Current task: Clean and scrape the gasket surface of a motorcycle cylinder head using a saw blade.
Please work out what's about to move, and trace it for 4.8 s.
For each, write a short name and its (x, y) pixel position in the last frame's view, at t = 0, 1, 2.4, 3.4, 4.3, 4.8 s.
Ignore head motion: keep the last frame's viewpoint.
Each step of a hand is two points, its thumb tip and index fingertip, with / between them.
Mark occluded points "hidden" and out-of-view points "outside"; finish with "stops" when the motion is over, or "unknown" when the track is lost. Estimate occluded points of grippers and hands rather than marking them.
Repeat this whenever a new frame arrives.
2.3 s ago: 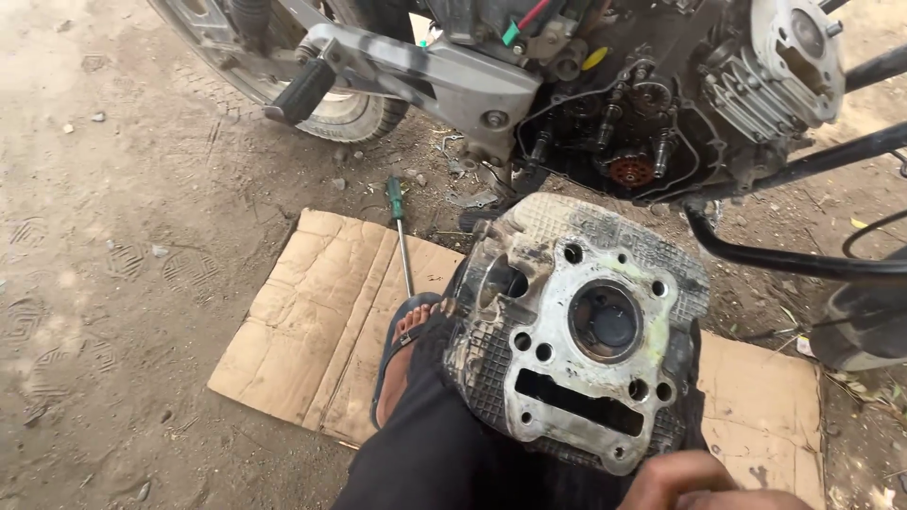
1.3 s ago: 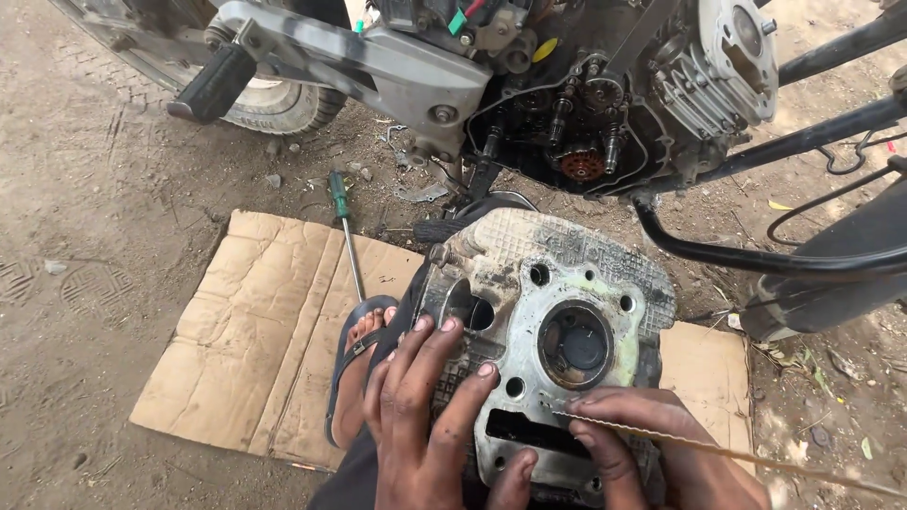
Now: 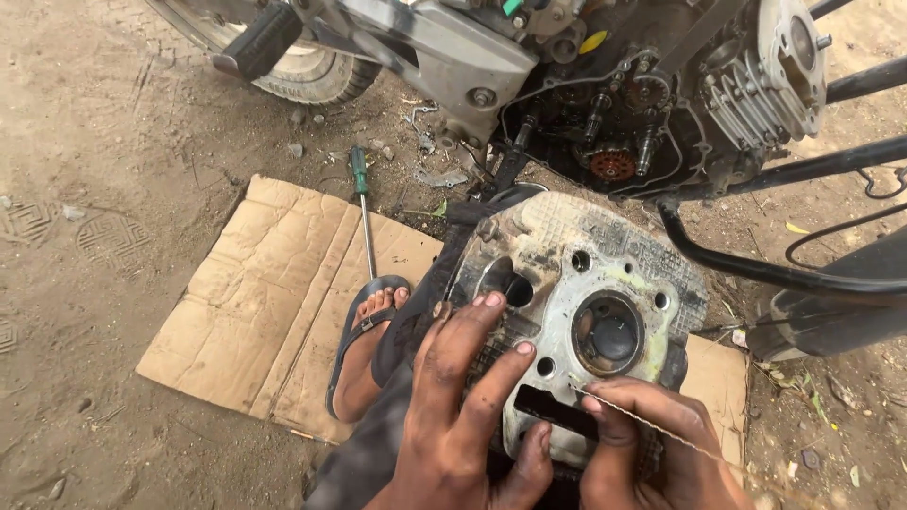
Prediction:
yellow hacksaw blade: (716, 456) (702, 453) (751, 443) (757, 444) (741, 453) (761, 446)
right hand: (601, 400)/(614, 392) (598, 400)/(606, 400) (606, 376)/(611, 372) (601, 368)/(610, 369) (595, 382)/(598, 385) (600, 377)/(599, 374)

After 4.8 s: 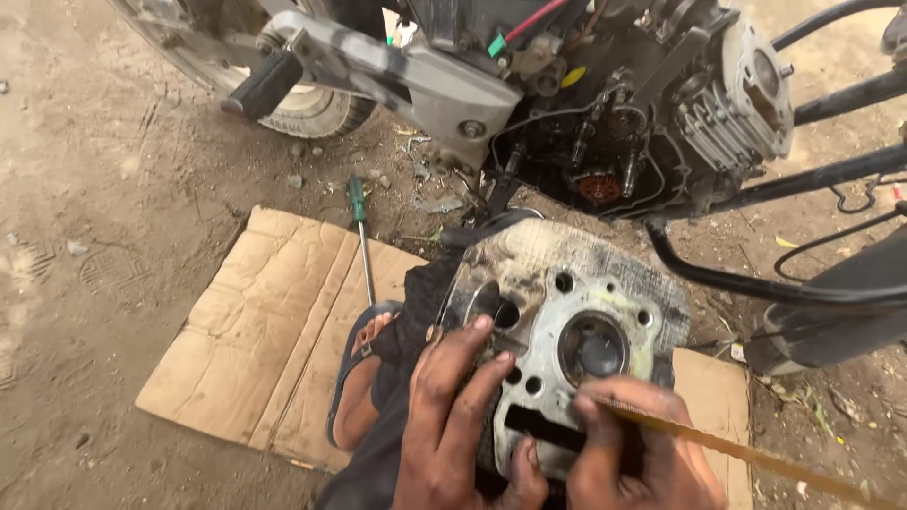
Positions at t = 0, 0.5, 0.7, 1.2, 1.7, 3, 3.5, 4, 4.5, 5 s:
motorcycle cylinder head: (561, 351) (559, 350) (562, 351) (574, 344) (577, 344) (570, 346) (571, 348) (580, 350) stops
yellow hacksaw blade: (744, 452) (737, 450) (735, 450) (692, 433) (705, 428) (692, 432) (695, 414) (694, 440) (786, 406) (867, 450)
left hand: (531, 425)/(501, 351) (530, 428)/(502, 351) (534, 429)/(505, 351) (540, 423)/(513, 347) (535, 427)/(520, 356) (534, 426)/(511, 353) (535, 426)/(512, 356) stops
right hand: (593, 390)/(591, 388) (584, 390)/(590, 391) (588, 390)/(592, 389) (582, 386)/(589, 387) (591, 380)/(598, 376) (581, 390)/(581, 379) (578, 391)/(581, 383) (581, 395)/(591, 389) (609, 395)/(623, 372) (754, 442)/(749, 431)

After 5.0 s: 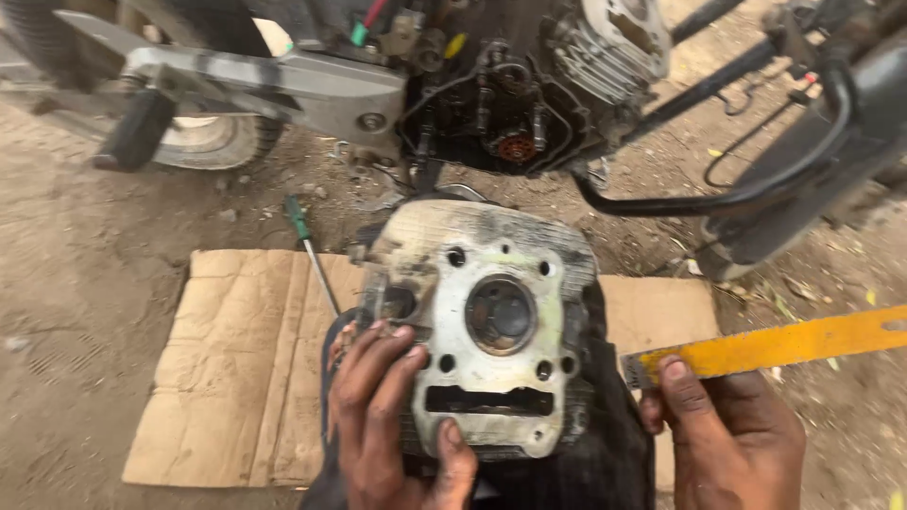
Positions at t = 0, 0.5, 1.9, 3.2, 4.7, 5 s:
motorcycle cylinder head: (479, 326) (491, 328) (478, 313) (476, 313) (492, 317) (484, 303)
yellow hacksaw blade: (772, 347) (735, 411) (652, 329) (641, 362) (552, 435) (562, 425)
left hand: (454, 415)/(420, 351) (456, 407)/(424, 353) (450, 394)/(430, 343) (439, 402)/(428, 345) (495, 380)/(440, 352) (502, 386)/(492, 363)
right hand: (677, 368)/(675, 358) (671, 431)/(673, 435) (517, 355)/(520, 341) (533, 382)/(538, 363) (557, 435)/(552, 416) (543, 415)/(534, 386)

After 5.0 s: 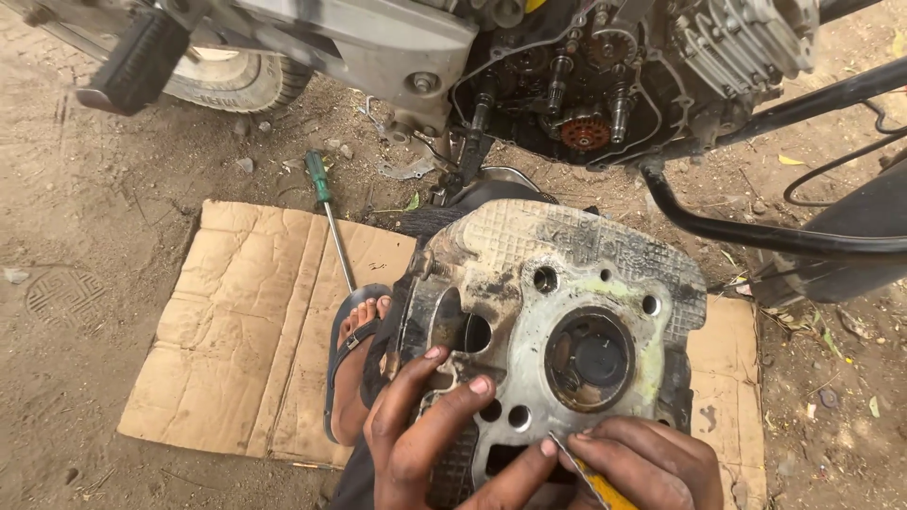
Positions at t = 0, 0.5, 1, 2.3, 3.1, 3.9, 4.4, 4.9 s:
motorcycle cylinder head: (550, 354) (548, 383) (547, 367) (534, 357) (537, 355) (530, 366) stops
yellow hacksaw blade: (607, 492) outside outside (639, 492) (666, 466) (663, 465) (690, 472) (655, 470)
left hand: (562, 470)/(559, 448) outside/(536, 460) (502, 494)/(537, 456) (515, 469)/(521, 439) (508, 472)/(513, 440) (497, 490)/(468, 422) (491, 490)/(468, 416) (487, 488)/(466, 411)
right hand: (583, 473)/(576, 437) (589, 441)/(607, 442) (575, 432)/(585, 421) (561, 459)/(577, 429) (571, 425)/(587, 411) (551, 421)/(556, 419) (553, 411)/(563, 409) (544, 421)/(552, 421)

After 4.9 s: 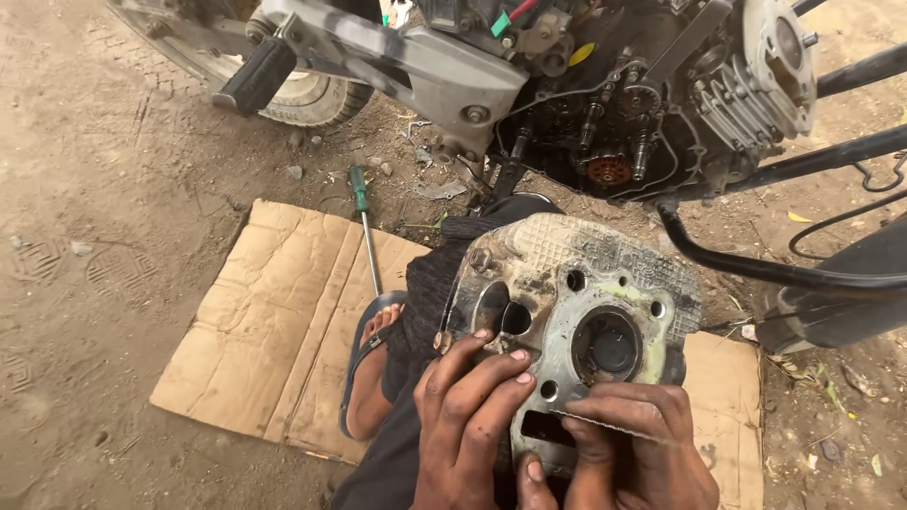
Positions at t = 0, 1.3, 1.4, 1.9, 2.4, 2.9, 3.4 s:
yellow hacksaw blade: (669, 442) (733, 433) (714, 442) (718, 434) (735, 449) (737, 448) (731, 442)
right hand: (576, 399)/(584, 399) (604, 400)/(618, 396) (603, 410)/(615, 409) (602, 400)/(609, 396) (597, 407)/(604, 398) stops

